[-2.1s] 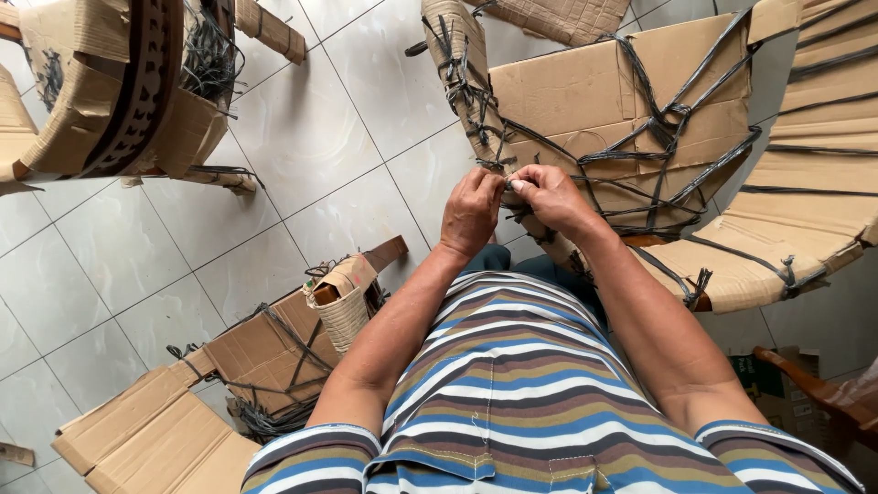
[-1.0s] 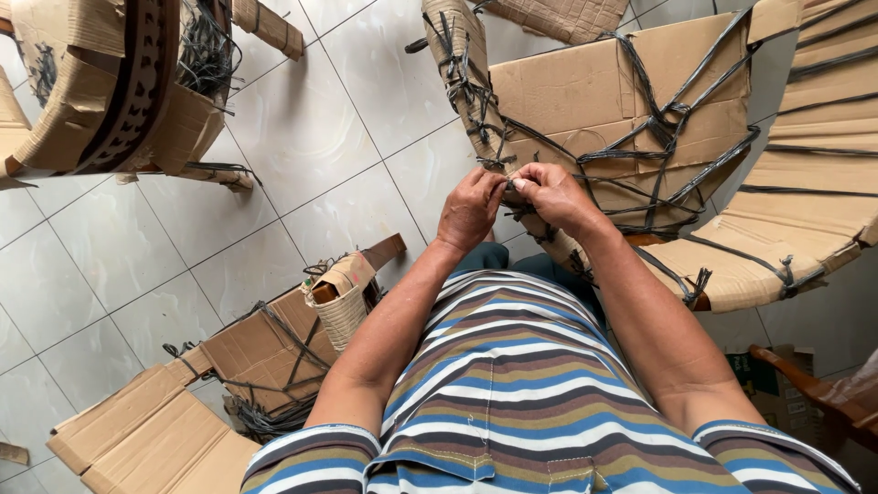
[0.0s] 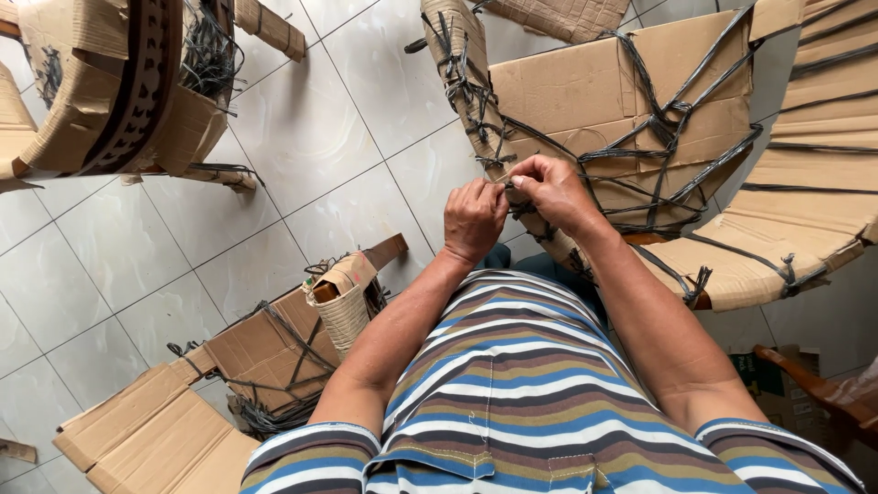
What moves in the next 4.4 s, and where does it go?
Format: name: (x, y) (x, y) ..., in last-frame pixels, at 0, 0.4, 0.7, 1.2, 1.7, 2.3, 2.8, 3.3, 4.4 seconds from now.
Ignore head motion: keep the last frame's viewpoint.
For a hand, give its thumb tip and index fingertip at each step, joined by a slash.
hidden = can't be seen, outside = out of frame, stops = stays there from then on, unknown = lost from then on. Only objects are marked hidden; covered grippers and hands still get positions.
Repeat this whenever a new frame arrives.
black plastic twine piece: (508, 185) (511, 192) (510, 196) (515, 193) (516, 199) (512, 208) hidden hidden hidden
left hand: (500, 191)/(499, 192) (494, 196)/(494, 200) (498, 206)/(498, 193) (509, 196)/(509, 185) (503, 200)/(494, 180) (486, 258)/(482, 251) (595, 179)/(572, 192) (585, 183)/(567, 195) (579, 175)/(567, 182)
right hand: (514, 180)/(509, 173) (527, 183)/(529, 165) (530, 201)/(529, 180) (527, 201)/(524, 174) (559, 189)/(561, 166) (616, 265)/(616, 251) (676, 263)/(666, 249) (671, 187)/(661, 181) (591, 153)/(579, 137)

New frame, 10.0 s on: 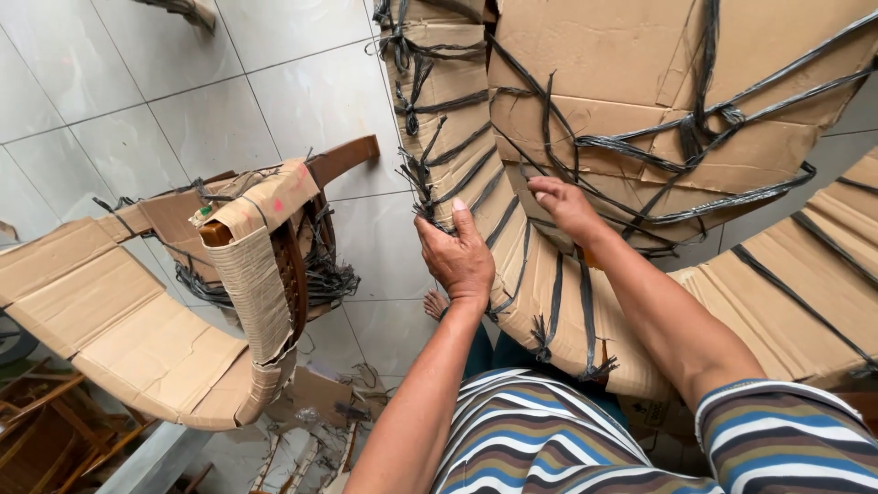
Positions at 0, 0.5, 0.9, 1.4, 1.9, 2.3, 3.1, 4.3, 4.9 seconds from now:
black plastic twine piece: (521, 155) (567, 191) (530, 361) (455, 364) (484, 360) (520, 385) hidden (653, 448) (611, 227)
left hand: (454, 206)/(435, 214) (462, 204)/(432, 204) (511, 308)/(534, 284) (391, 302)/(429, 308) (281, 287)/(298, 291) (277, 295)/(294, 298) (429, 406)/(428, 389) (590, 442)/(587, 436) (512, 327)/(509, 316)
right hand: (541, 197)/(528, 184) (611, 263)/(568, 218) (549, 393)/(515, 335) (469, 394)/(460, 386) (670, 409)/(659, 423) (773, 454)/(755, 453) outside (735, 463)/(727, 448) (651, 238)/(648, 229)

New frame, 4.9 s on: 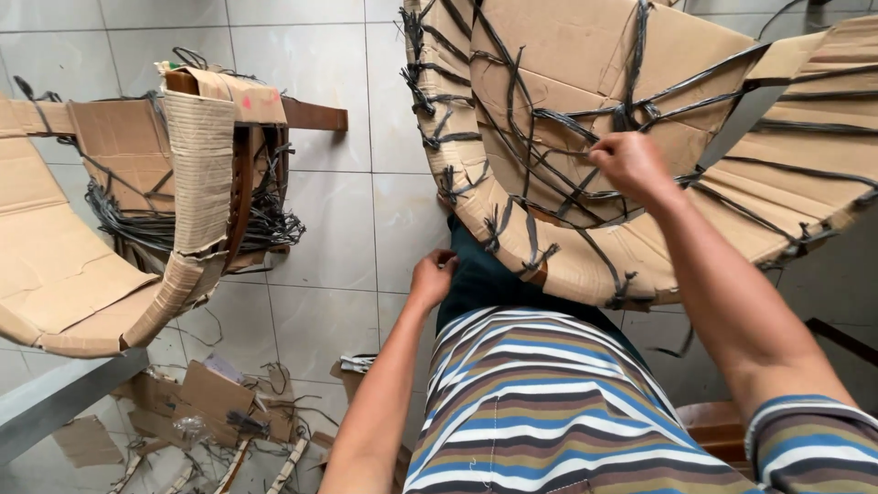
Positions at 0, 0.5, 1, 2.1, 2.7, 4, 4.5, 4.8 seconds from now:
black plastic twine piece: (556, 154) (506, 190) (517, 182) (483, 212) (464, 220) (460, 210) stops
left hand: (456, 256)/(453, 252) (470, 222)/(467, 222) (453, 225)/(453, 229) (484, 217)/(479, 203) (476, 217)/(476, 212) (457, 196)/(459, 211) (447, 193)/(454, 207) (449, 194)/(457, 209)
right hand: (587, 164)/(585, 159) (511, 188)/(506, 190) (536, 171)/(541, 182) (486, 216)/(492, 213) (470, 207)/(466, 206) (468, 219)/(463, 199) (462, 228)/(465, 212) (466, 216)/(472, 209)

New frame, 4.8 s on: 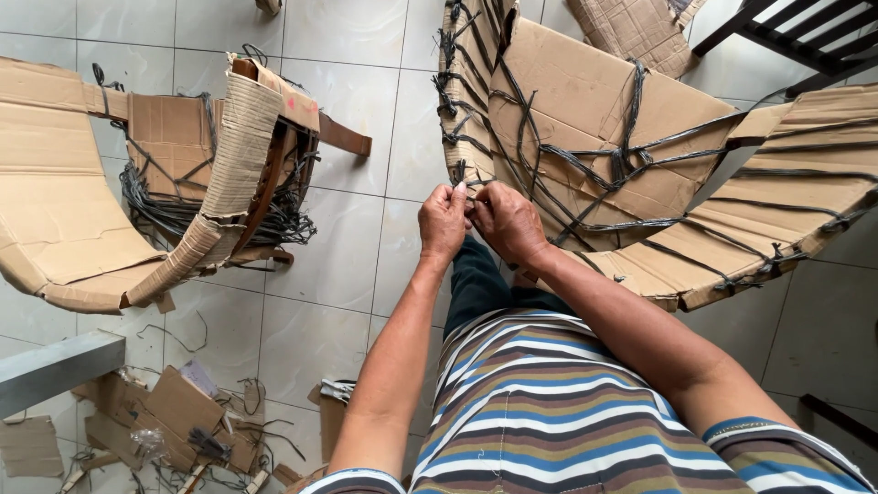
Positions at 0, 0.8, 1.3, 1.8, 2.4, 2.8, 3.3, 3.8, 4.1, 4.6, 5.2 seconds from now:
black plastic twine piece: (471, 203) (473, 212) (480, 212) (484, 207) (489, 202) (480, 194) (475, 198) (474, 197) (474, 201) (476, 201) (477, 208)
left hand: (463, 183)/(468, 201) (459, 211)/(458, 203) (478, 221)/(473, 223) (459, 226)/(459, 227) (484, 201)/(482, 196) (487, 201)/(486, 200) (474, 197)/(473, 192) (475, 211)/(457, 191) (472, 212)/(459, 192) (471, 208)/(472, 203) (475, 214)/(472, 211)
right hand: (475, 206)/(481, 200) (483, 213)/(485, 213) (477, 213)/(479, 211) (506, 193)/(508, 191) (498, 198)/(501, 198) (487, 191)/(481, 184) (481, 206)/(482, 201) (483, 200)/(480, 195) (480, 206)/(475, 200) (479, 207)/(477, 209) (477, 206)/(476, 209)

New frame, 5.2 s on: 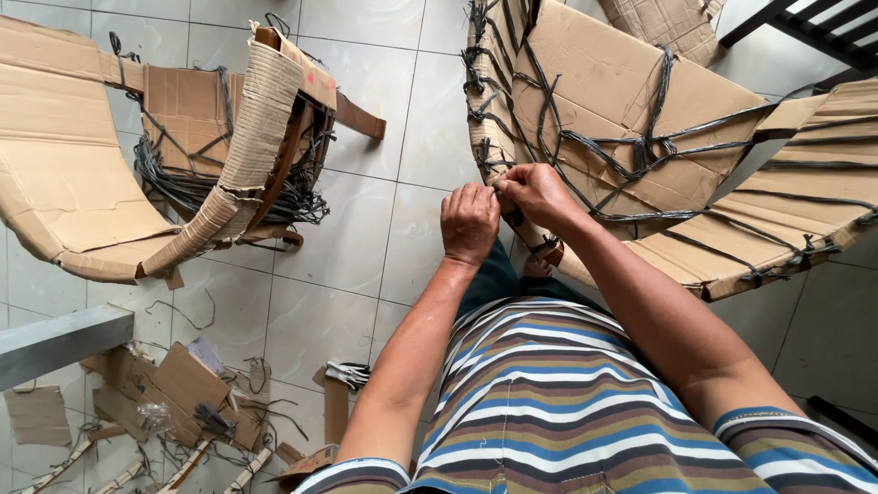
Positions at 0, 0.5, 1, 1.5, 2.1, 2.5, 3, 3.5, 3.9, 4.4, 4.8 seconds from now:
black plastic twine piece: (495, 188) (502, 190) (508, 187) (506, 188) (512, 181) (512, 181) (512, 181) hidden hidden hidden hidden
black plastic twine piece: hidden hidden hidden hidden (551, 123) (551, 123) (551, 123) (551, 123) (551, 123) (541, 132) (582, 115)
left hand: (493, 194)/(490, 191) (486, 203)/(485, 203) (502, 192)/(502, 182) (496, 193)/(495, 185) (445, 340)/(442, 340) (449, 271)/(446, 274) (498, 146)/(460, 133) (495, 151)/(468, 136) (490, 150)/(464, 135) stops
right hand: (495, 186)/(494, 190) (514, 180)/(515, 171) (514, 185)/(513, 164) (521, 176)/(519, 156) (673, 232)/(670, 217) (676, 232)/(671, 222) (669, 235)/(669, 226) (639, 216)/(642, 207) (569, 174)/(564, 160) (548, 180)/(549, 172) (588, 143)/(580, 136)

